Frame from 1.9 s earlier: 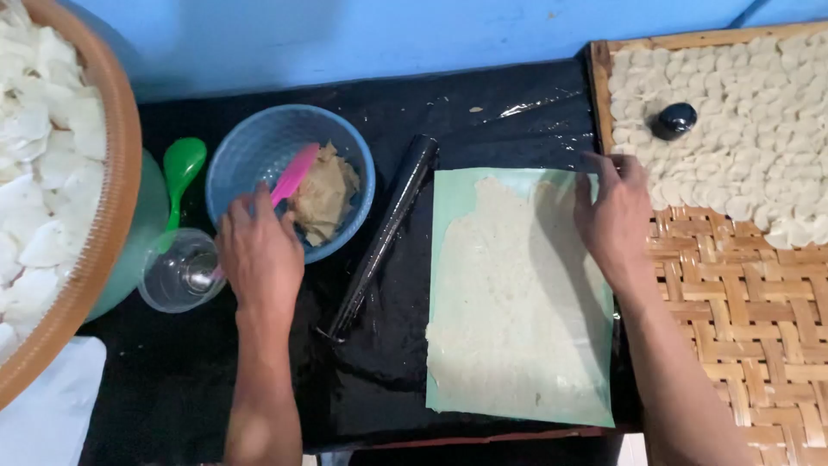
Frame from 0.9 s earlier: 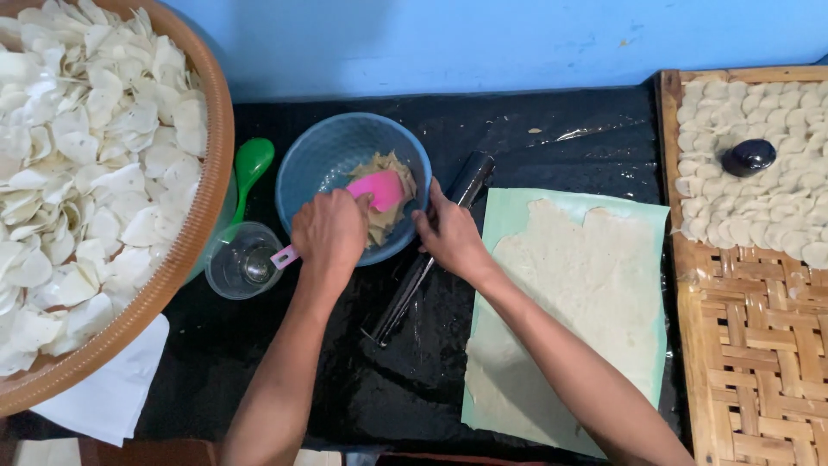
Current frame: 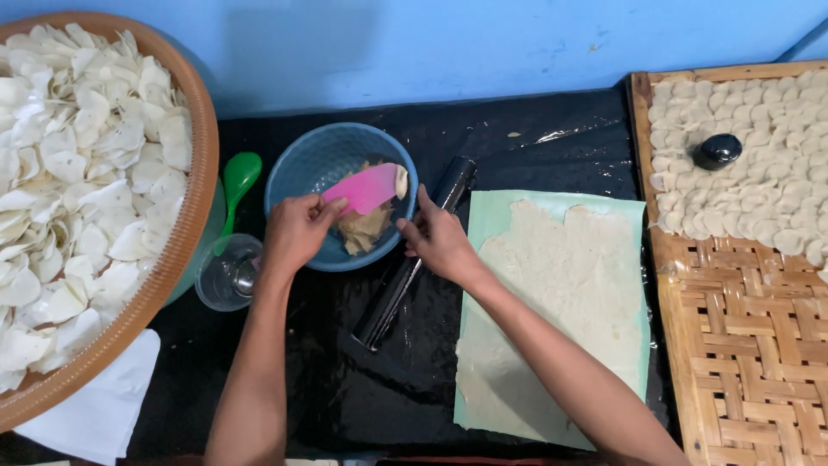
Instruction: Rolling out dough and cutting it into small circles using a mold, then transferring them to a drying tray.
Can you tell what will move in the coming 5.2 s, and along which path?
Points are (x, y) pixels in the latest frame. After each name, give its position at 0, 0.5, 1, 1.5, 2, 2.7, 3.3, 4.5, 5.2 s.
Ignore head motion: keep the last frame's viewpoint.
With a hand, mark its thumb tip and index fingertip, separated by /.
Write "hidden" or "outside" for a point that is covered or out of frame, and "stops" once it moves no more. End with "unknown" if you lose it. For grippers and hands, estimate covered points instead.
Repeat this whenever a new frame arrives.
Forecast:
pink spatula: (330, 207) (431, 272) (437, 263) (455, 278) (463, 298) (455, 280) (396, 246) (323, 194) (323, 194)
black rolling pin: (415, 254) (415, 254) (415, 254) (415, 254) (415, 254) (415, 254) (415, 254) (485, 255) (505, 258)
small lump of dough: (401, 181) (506, 229) (515, 228) (515, 236) (523, 233) (524, 238) (511, 235) stops
left hand: (343, 203)/(325, 217) (436, 282)/(426, 296) (452, 267)/(439, 266) (455, 297)/(457, 258) (447, 329)/(484, 275) (456, 300)/(479, 244) (408, 256)/(399, 213) (449, 286)/(444, 245) (470, 286)/(478, 250)
right hand: (400, 222)/(418, 182) (598, 221)/(592, 199) (629, 265)/(620, 247) (622, 270)/(614, 251) (627, 276)/(620, 255) (624, 279)/(616, 260) (628, 253)/(627, 234) (602, 207)/(599, 183) (551, 281)/(564, 235)

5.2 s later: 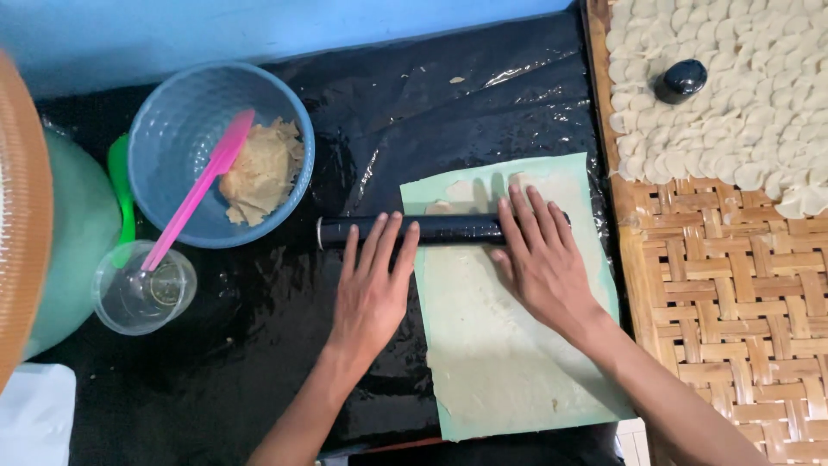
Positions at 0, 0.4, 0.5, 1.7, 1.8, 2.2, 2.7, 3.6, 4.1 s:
black rolling pin: (444, 230) (453, 265) (452, 262) (445, 250) (440, 242) (447, 193) (436, 226) (436, 189) (444, 168)
left hand: (408, 267)/(411, 227) (430, 289)/(426, 249) (434, 290)/(426, 249) (415, 276)/(413, 233) (409, 256)/(415, 216) (426, 212)/(419, 153) (403, 251)/(398, 209) (420, 179)/(388, 136) (415, 197)/(413, 147)
right hand: (495, 251)/(505, 198) (511, 275)/(511, 234) (510, 269)/(510, 229) (483, 251)/(507, 191) (490, 243)/(515, 184) (490, 194)/(526, 138) (479, 293)/(484, 238) (476, 173)/(492, 126) (500, 127)/(527, 84)

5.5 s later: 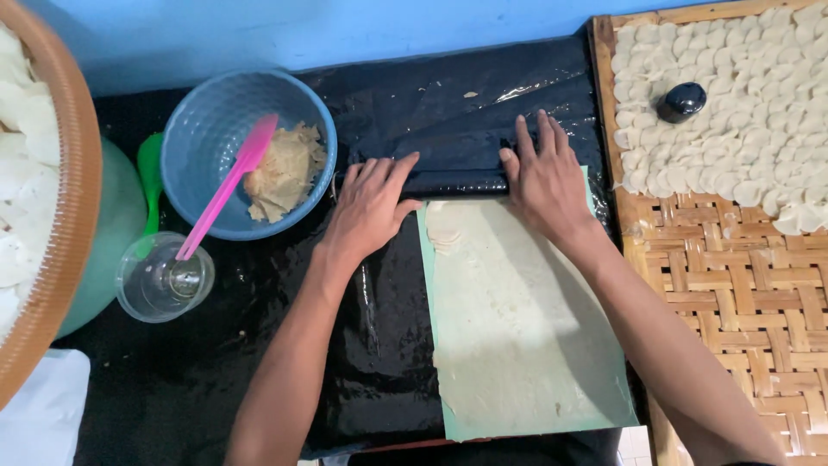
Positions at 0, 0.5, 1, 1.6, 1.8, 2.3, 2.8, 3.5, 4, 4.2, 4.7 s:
black rolling pin: (455, 184) (459, 210) (478, 251) (480, 264) (470, 234) (490, 268) (502, 319) (488, 292) (488, 325) (434, 252) (374, 189)
small black round mold: (684, 101) (684, 101) (684, 101) (684, 101) (684, 101) (684, 101) (684, 101) (684, 101) (684, 101) (688, 117) (688, 129)
left hand: (418, 202)/(412, 154) (430, 230)/(407, 182) (441, 300)/(409, 246) (428, 297)/(418, 262) (431, 256)/(413, 220) (446, 312)/(419, 257) (464, 366)/(450, 321) (458, 309)/(426, 255) (459, 368)/(445, 327) (422, 314)/(390, 282) (410, 233)/(400, 209)
right hand: (507, 152)/(524, 118) (505, 178)/(517, 137) (529, 278)/(536, 227) (525, 247)/(537, 215) (503, 194)/(516, 159) (523, 276)/(537, 226) (538, 340)/(550, 287) (522, 288)/(545, 232) (655, 199)/(681, 151) (657, 145)/(675, 113) (669, 151)/(694, 116)

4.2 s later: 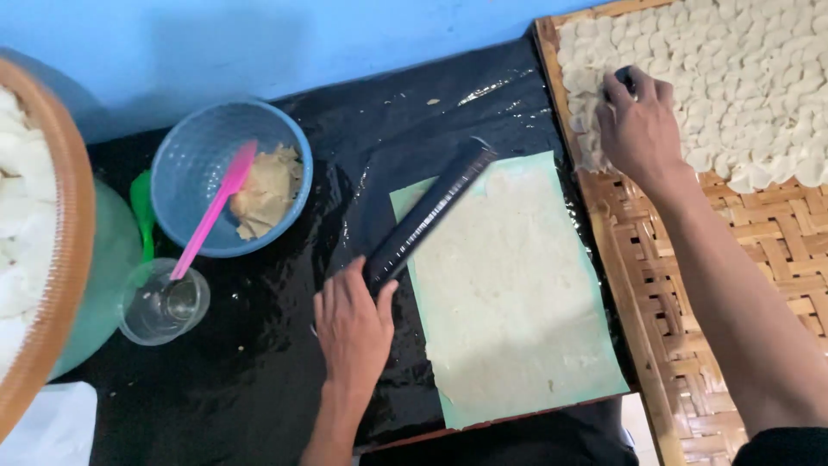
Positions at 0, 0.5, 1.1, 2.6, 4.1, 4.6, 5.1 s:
black rolling pin: (409, 236) (347, 184) stops
small black round mold: (622, 82) (626, 94) (559, 153) (422, 203) (480, 204) (478, 203) (507, 198)
left hand: (400, 289)/(366, 261) (381, 214)/(369, 193) (387, 195)/(388, 188) (388, 192)/(386, 191) (392, 189)/(387, 193) (395, 191)/(390, 195) (376, 186)/(376, 191)
right hand: (601, 112)/(612, 80) (613, 117)/(630, 82) (566, 139)/(577, 150) (416, 217)/(436, 194) (469, 217)/(497, 193) (462, 215)/(492, 198) (497, 206)/(528, 185)

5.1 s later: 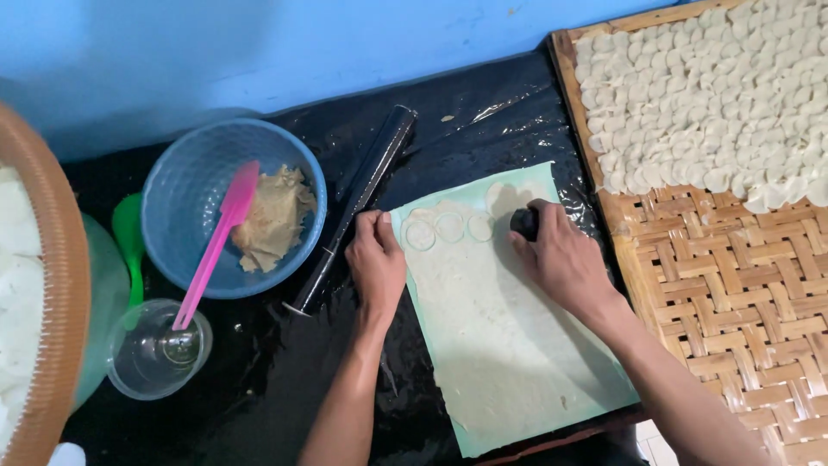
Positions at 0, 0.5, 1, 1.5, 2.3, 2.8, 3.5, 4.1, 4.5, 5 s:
small black round mold: (525, 223) (503, 205) (549, 196) (539, 204) (568, 216) (429, 262) (420, 261) (451, 254) (457, 251) (495, 242)
right hand: (515, 231)/(545, 206) (486, 212)/(518, 205) (529, 203)/(553, 191) (518, 209)/(554, 204) (565, 216)/(585, 197) (423, 280)/(437, 244) (413, 274)/(430, 243) (443, 270)/(461, 238) (443, 266)/(461, 238) (478, 254)/(503, 228)

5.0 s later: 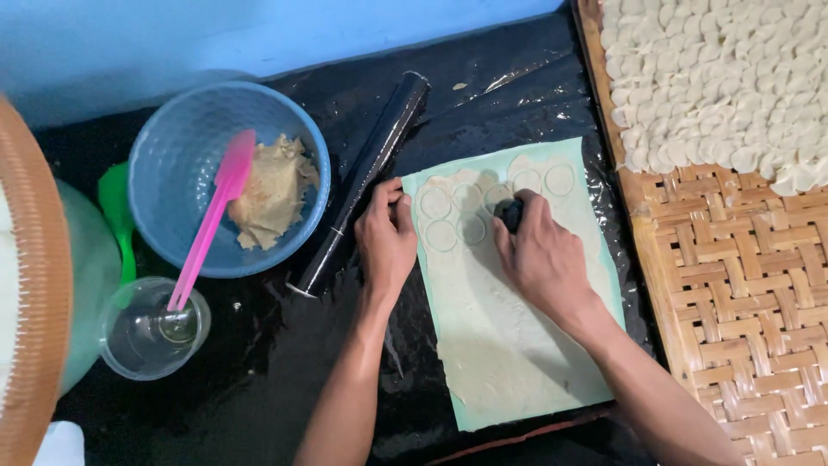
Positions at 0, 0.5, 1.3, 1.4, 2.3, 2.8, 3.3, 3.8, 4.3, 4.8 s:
small black round mold: (511, 215) (501, 229) (540, 217) (543, 219) (529, 214) (578, 209) (561, 213) (559, 210) (618, 209) (447, 248)
light green sheet with flattened dough: (519, 282) (519, 282) (519, 282) (519, 282) (519, 282) (519, 282) (519, 282) (519, 282) (511, 273) (511, 254)
right hand: (493, 228)/(520, 201) (483, 237)/(514, 224) (526, 228)/(549, 205) (530, 230)/(558, 204) (512, 225)/(543, 216) (568, 225)/(580, 188) (546, 226)/(576, 201) (546, 218)/(580, 205) (612, 206)/(634, 198) (437, 264)/(456, 228)

